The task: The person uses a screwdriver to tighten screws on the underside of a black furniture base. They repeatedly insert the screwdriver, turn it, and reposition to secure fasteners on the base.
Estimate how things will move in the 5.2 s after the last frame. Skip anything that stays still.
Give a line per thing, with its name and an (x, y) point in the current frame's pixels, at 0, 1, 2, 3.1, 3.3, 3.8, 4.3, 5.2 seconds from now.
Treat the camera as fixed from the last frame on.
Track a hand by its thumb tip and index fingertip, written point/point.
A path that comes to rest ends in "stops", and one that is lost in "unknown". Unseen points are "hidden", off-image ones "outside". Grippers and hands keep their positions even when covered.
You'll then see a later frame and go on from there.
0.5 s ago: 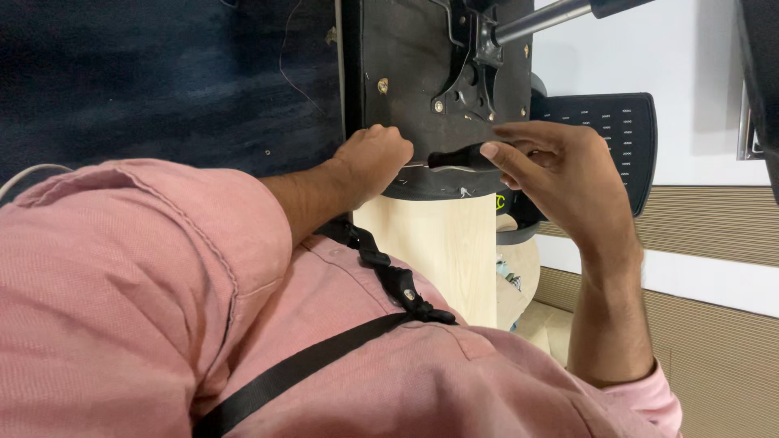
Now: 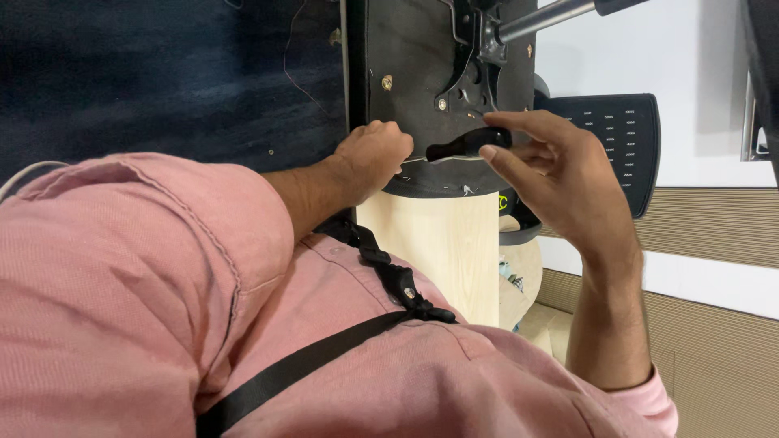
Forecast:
black-handled screwdriver: (453, 148) (460, 165) (466, 157) (466, 160) (458, 165) (458, 169) (457, 172) (456, 155)
left hand: (392, 169)/(391, 162) (455, 184)/(451, 153) (461, 169)/(468, 152) (448, 175)/(466, 151) (455, 180)/(448, 159) (399, 186)/(397, 177) (392, 185)/(392, 181) (408, 175)/(397, 173)
right hand: (488, 156)/(492, 124) (499, 125)/(501, 125) (504, 152)/(513, 123) (488, 182)/(491, 140) (486, 186)/(492, 155) (482, 179)/(493, 167) (478, 168)/(485, 153) (480, 138)/(478, 126)

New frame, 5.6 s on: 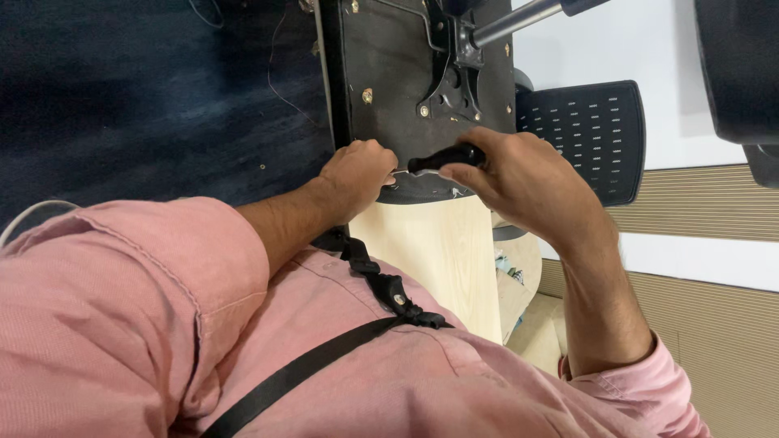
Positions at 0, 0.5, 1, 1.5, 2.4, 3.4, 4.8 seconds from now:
right hand: (449, 174)/(464, 160) (462, 158)/(480, 134) (471, 169)/(463, 141) (476, 129)/(489, 111) (477, 144)/(480, 139) (469, 134)/(481, 120) (467, 158)/(470, 126)

